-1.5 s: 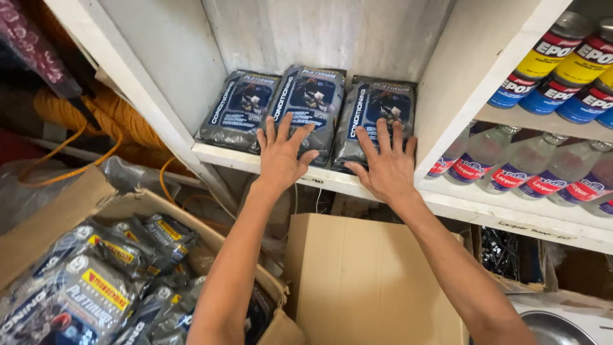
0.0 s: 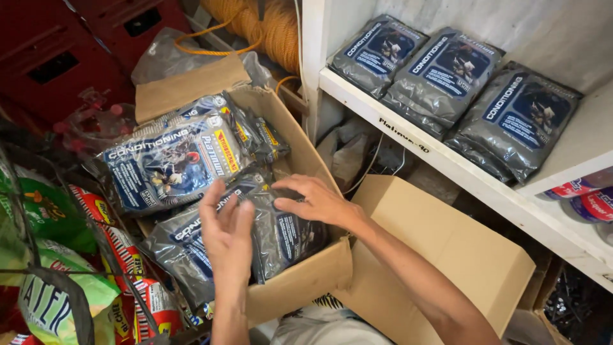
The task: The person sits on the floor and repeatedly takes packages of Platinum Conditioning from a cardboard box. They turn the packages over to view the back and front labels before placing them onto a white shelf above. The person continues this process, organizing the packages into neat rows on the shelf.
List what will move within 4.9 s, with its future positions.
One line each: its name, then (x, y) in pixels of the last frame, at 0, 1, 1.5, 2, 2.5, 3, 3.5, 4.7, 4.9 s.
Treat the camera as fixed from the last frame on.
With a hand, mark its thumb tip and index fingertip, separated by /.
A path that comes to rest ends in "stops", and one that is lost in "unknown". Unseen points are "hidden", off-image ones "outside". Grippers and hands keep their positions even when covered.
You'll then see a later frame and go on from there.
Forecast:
gray Platinum Conditioning package: (283, 228) (286, 224) (300, 212) (291, 174) (356, 166) (390, 176) (441, 216) (441, 235) (451, 237)
left hand: (247, 204)/(219, 184) (248, 212)/(248, 215) (278, 180)/(277, 182) (235, 124)/(240, 131) (245, 158)/(299, 128) (329, 165)/(336, 147) (376, 219)/(373, 189) (396, 217)/(386, 195) (438, 248)/(453, 216)
right hand: (278, 203)/(274, 187) (302, 182)/(292, 177) (327, 177)/(317, 158) (349, 179)/(322, 157) (411, 202)/(403, 185) (417, 226)/(428, 202) (477, 258)/(488, 221) (490, 248)/(501, 239) (490, 246)/(509, 232)

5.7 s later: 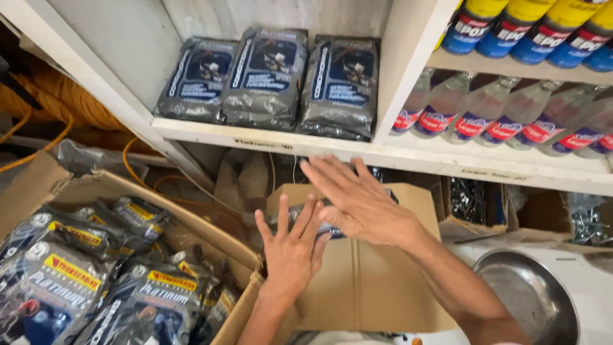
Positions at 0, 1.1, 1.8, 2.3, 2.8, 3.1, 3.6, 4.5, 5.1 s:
gray Platinum Conditioning package: (326, 218) (325, 215) (337, 211) (341, 212) (335, 211) (343, 210) (351, 224) (346, 221) (346, 217)
left hand: (324, 237)/(321, 206) (329, 243)/(329, 217) (348, 243)/(334, 180) (347, 243)/(334, 202) (336, 214)/(320, 190) (325, 196)/(318, 186) (324, 220)/(331, 201) (330, 212)/(321, 190) (334, 208)/(321, 186)
right hand: (319, 220)/(309, 164) (313, 218)/(310, 172) (402, 167)/(373, 157) (368, 228)/(366, 195) (393, 175)/(378, 158) (430, 184)/(397, 157) (414, 184)/(367, 148) (382, 218)/(368, 169) (386, 235)/(373, 189)

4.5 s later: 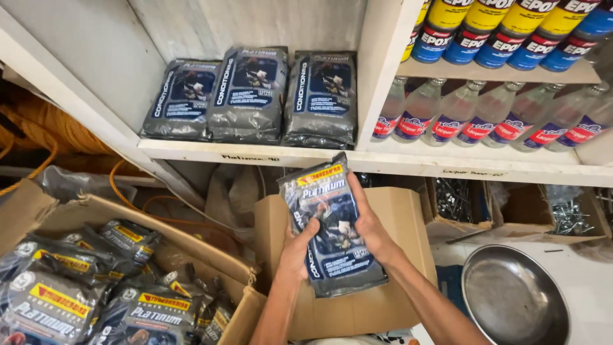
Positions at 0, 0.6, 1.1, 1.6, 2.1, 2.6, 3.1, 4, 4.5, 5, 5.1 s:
gray Platinum Conditioning package: (331, 227) (332, 224) (334, 232) (336, 234) (336, 237) (332, 235) (327, 233) (324, 222) (311, 214) (294, 203) (283, 196)
left hand: (316, 220)/(307, 199) (320, 216)/(308, 195) (326, 231)/(299, 195) (332, 223)/(297, 184) (319, 213)/(299, 190) (311, 203)/(301, 185) (293, 198)/(289, 183) (309, 215)/(274, 192) (285, 205)/(272, 185) (308, 236)/(263, 185) (293, 230)/(251, 181)
right hand: (363, 221)/(350, 176) (369, 238)/(357, 195) (385, 191)/(373, 147) (372, 179)/(354, 166) (367, 172)/(347, 178) (366, 176)/(348, 164) (339, 232)/(346, 194) (336, 217)/(356, 173) (330, 239)/(331, 204) (319, 235)/(322, 186) (319, 243)/(319, 182)

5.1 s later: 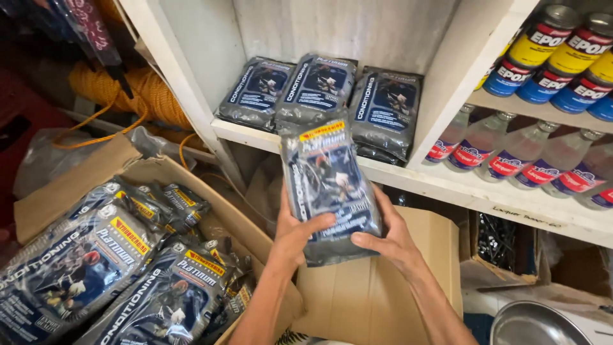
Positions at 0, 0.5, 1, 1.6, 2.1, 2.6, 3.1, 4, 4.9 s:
gray Platinum Conditioning package: (329, 188) (295, 152) (255, 110) (247, 86) (252, 82) (257, 85) (257, 83) (246, 80) (246, 80)
left hand: (333, 220)/(302, 169) (290, 163)/(259, 132) (242, 109)/(224, 89) (230, 78)/(234, 68) (238, 74)/(234, 57) (256, 66)/(249, 49) (279, 75)/(280, 65) (277, 87)/(273, 75) (272, 199)/(282, 183)
right hand: (354, 239)/(363, 184) (334, 183)/(340, 156) (290, 147)/(289, 125) (269, 110)/(270, 105) (256, 108)/(256, 104) (253, 115)/(253, 111) (257, 125)/(254, 112) (293, 123)/(291, 106) (275, 209)/(271, 204)

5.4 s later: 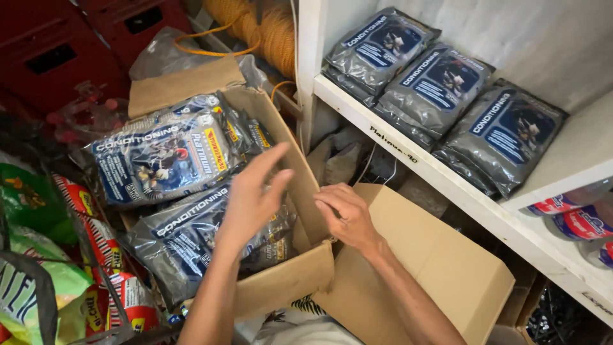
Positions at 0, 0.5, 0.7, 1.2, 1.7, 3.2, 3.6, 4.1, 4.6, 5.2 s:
gray Platinum Conditioning package: (187, 240) (187, 240) (187, 240) (192, 234) (199, 233) (264, 220) (313, 208) (389, 188) (429, 208) (449, 232)
left hand: (287, 174)/(283, 147) (259, 263)/(249, 237) (248, 264)/(229, 239) (244, 255)/(231, 233) (246, 251)/(235, 232) (288, 250)/(267, 176) (307, 237)/(293, 200) (346, 194)/(332, 158) (387, 215)/(381, 182) (403, 234)/(398, 198)
right hand: (318, 203)/(317, 196) (267, 209)/(267, 186) (265, 204)/(267, 184) (259, 198)/(257, 195) (255, 211)/(252, 197) (317, 233)/(312, 198) (334, 223)/(330, 184) (383, 232)/(434, 160) (398, 243)/(439, 170) (459, 198)/(464, 186)

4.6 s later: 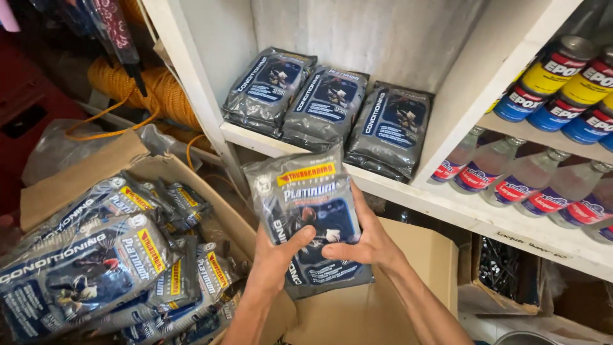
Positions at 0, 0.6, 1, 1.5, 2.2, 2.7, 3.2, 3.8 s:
gray Platinum Conditioning package: (311, 222) (336, 235) (344, 241) (347, 235) (354, 242) (365, 237) (364, 251) (368, 277)
left hand: (312, 231)/(299, 203) (333, 241)/(320, 211) (341, 246)/(330, 212) (335, 229)/(301, 194) (332, 222)/(314, 194) (356, 254)/(324, 201) (356, 268)/(340, 226) (363, 298)/(342, 250)
right hand: (326, 253)/(340, 175) (362, 193)/(363, 181) (372, 191)/(374, 191) (363, 244)/(381, 193) (367, 275)/(387, 209) (383, 268)/(389, 209) (380, 295)/(391, 239) (376, 282)/(389, 246)

